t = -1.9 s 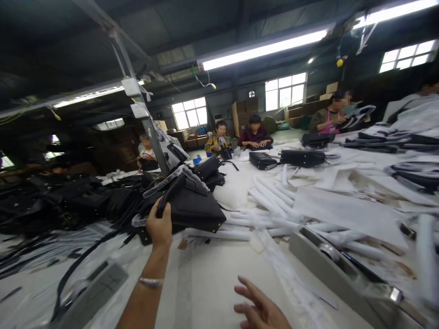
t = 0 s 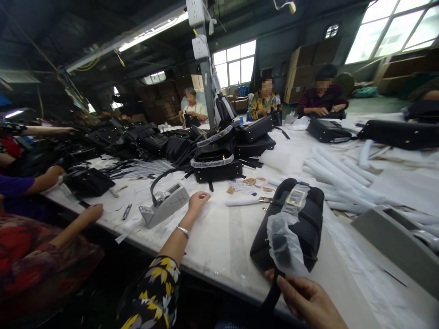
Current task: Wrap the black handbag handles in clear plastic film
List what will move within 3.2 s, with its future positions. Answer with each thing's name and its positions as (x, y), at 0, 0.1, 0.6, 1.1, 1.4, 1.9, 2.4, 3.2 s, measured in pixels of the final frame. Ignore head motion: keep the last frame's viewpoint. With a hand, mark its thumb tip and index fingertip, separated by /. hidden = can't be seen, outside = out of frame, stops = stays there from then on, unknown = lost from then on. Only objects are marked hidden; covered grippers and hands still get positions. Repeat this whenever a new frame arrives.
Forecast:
clear plastic sleeve: hidden hidden (212, 207) (224, 218) (241, 318) (235, 305) (235, 305) (235, 318)
left hand: (212, 195)/(210, 194) (213, 196)/(211, 195) (216, 200)/(213, 198) (229, 219)/(223, 203) (261, 301)/(254, 284) (245, 291)/(241, 290) (237, 310)/(231, 302) (241, 302)/(237, 298)
right hand: (276, 277)/(265, 282) (276, 277)/(266, 281) (277, 276)/(263, 279) (275, 282)/(262, 274) (271, 283)/(264, 286) (275, 285)/(271, 291) (279, 274)/(273, 267) (273, 277)/(266, 273)

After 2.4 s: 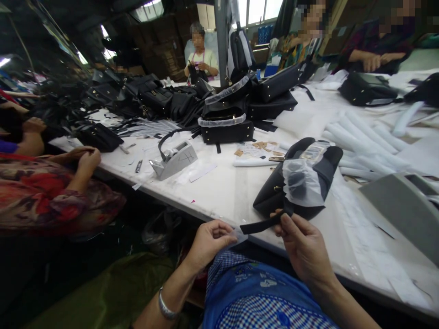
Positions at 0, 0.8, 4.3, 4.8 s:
right hand: (282, 216)/(276, 212) (274, 219)/(268, 218) unknown

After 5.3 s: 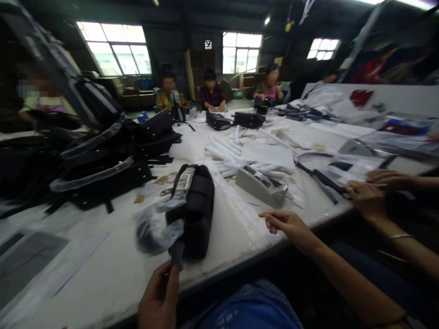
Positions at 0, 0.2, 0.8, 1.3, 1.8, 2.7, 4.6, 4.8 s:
black handbag with gold clasp: (190, 210) (193, 210) (194, 207) (192, 205) (191, 206) (192, 213) (202, 210) (202, 210)
clear plastic sleeve: (176, 254) (177, 261) (175, 268) (176, 267) (178, 271) (183, 264) hidden hidden
clear plastic sleeve: hidden hidden hidden hidden hidden hidden (136, 194) (144, 206)
left hand: (180, 267)/(176, 264) (176, 270)/(178, 264) (175, 279)/(181, 273) (179, 281)/(185, 287) (181, 285)/(188, 291) (184, 269)/(191, 283) (132, 189)/(130, 189) (139, 210)/(137, 213)
right hand: (265, 216)/(260, 217) (213, 253)/(210, 222) (173, 271)/(181, 273) (172, 273)/(174, 271) (158, 282)/(160, 279) (192, 196)/(192, 188) unknown

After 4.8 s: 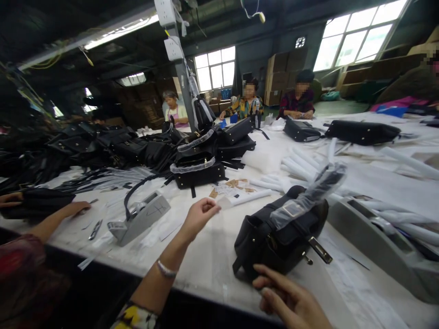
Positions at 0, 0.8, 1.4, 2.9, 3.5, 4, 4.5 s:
clear plastic sleeve: (224, 205) (236, 290) outside (220, 312) (237, 265) (243, 251) (247, 256)
left hand: (221, 207)/(217, 208) (240, 278)/(239, 279) (234, 298)/(237, 295) (228, 284)/(232, 285) (245, 246)/(247, 246) (239, 257)/(241, 253) (241, 279)/(249, 269)
right hand: (260, 283)/(251, 263) (248, 282)/(244, 263) (247, 276)/(243, 273) (243, 269)/(247, 291) (250, 253)/(246, 262) (250, 245)/(249, 261) (247, 252)/(248, 270)

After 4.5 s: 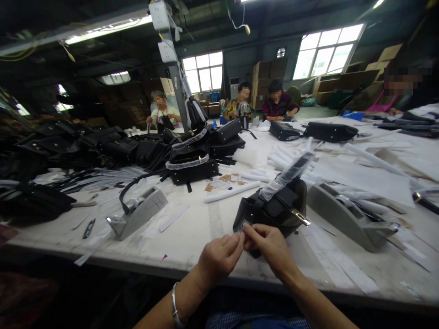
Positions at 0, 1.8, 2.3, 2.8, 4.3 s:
clear plastic sleeve: (244, 228) hidden hidden (244, 236) (243, 242)

